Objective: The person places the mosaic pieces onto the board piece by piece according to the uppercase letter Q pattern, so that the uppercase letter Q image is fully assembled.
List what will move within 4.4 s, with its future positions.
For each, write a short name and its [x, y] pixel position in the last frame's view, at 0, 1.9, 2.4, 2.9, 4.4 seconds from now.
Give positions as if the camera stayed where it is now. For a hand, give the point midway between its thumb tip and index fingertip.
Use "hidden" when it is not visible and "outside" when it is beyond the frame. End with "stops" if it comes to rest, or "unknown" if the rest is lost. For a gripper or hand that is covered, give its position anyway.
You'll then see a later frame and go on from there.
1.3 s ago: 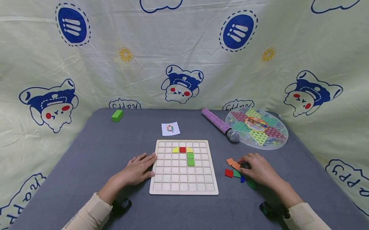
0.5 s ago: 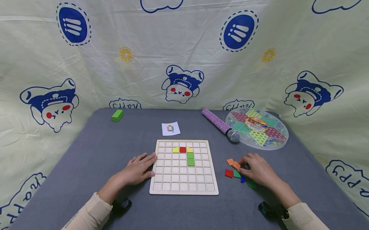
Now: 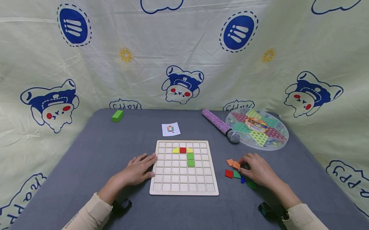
orange square tile: [236, 165] [178, 155] stops
right hand: [243, 165] [186, 154] [185, 155] [184, 156] [228, 158]

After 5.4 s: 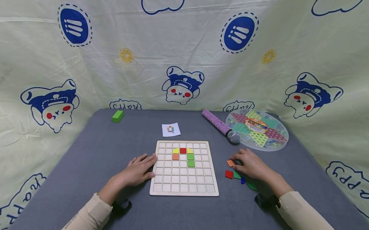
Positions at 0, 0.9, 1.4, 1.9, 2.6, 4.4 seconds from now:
orange square tile: [231, 163] [231, 164] [229, 162] [212, 161] [183, 164] [175, 163]
right hand: [237, 163] [239, 164] [236, 162] [219, 161] [191, 163] [185, 162]

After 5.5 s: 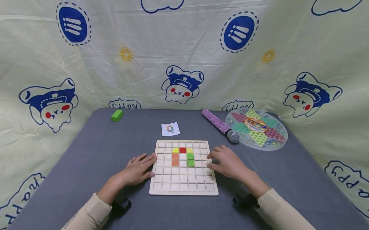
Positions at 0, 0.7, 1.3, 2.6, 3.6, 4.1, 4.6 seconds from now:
dark green quarter-circle tile: hidden hidden [251, 184] [252, 185] [219, 177] [190, 174] [178, 170]
right hand: [214, 162] [240, 174] [252, 184] [257, 186] [226, 178] [198, 174] [185, 170]

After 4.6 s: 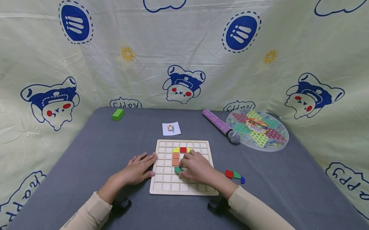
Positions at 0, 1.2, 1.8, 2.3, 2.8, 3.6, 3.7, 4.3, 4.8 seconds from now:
right hand: [186, 170] [184, 170] [186, 168] [202, 168] [227, 170] [236, 173] stops

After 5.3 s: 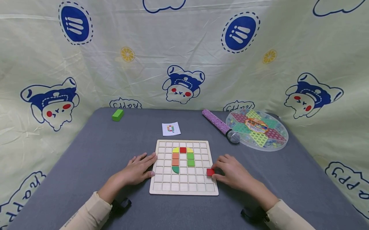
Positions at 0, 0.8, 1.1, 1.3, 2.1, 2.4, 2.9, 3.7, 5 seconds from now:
red square tile: [210, 172] [187, 171] [185, 170] stops
right hand: [218, 172] [195, 170] [193, 169] [192, 169] [192, 170] [199, 168] [221, 167] [241, 167] [236, 176]

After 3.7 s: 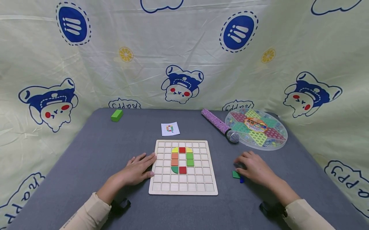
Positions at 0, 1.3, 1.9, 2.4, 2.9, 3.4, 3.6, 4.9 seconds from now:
dark green quarter-circle tile: [236, 174] [231, 176] [216, 172] [196, 170] [191, 169] stops
right hand: [241, 166] [235, 175] [221, 172] [201, 169] [196, 168] [196, 168] [196, 168] [242, 182]

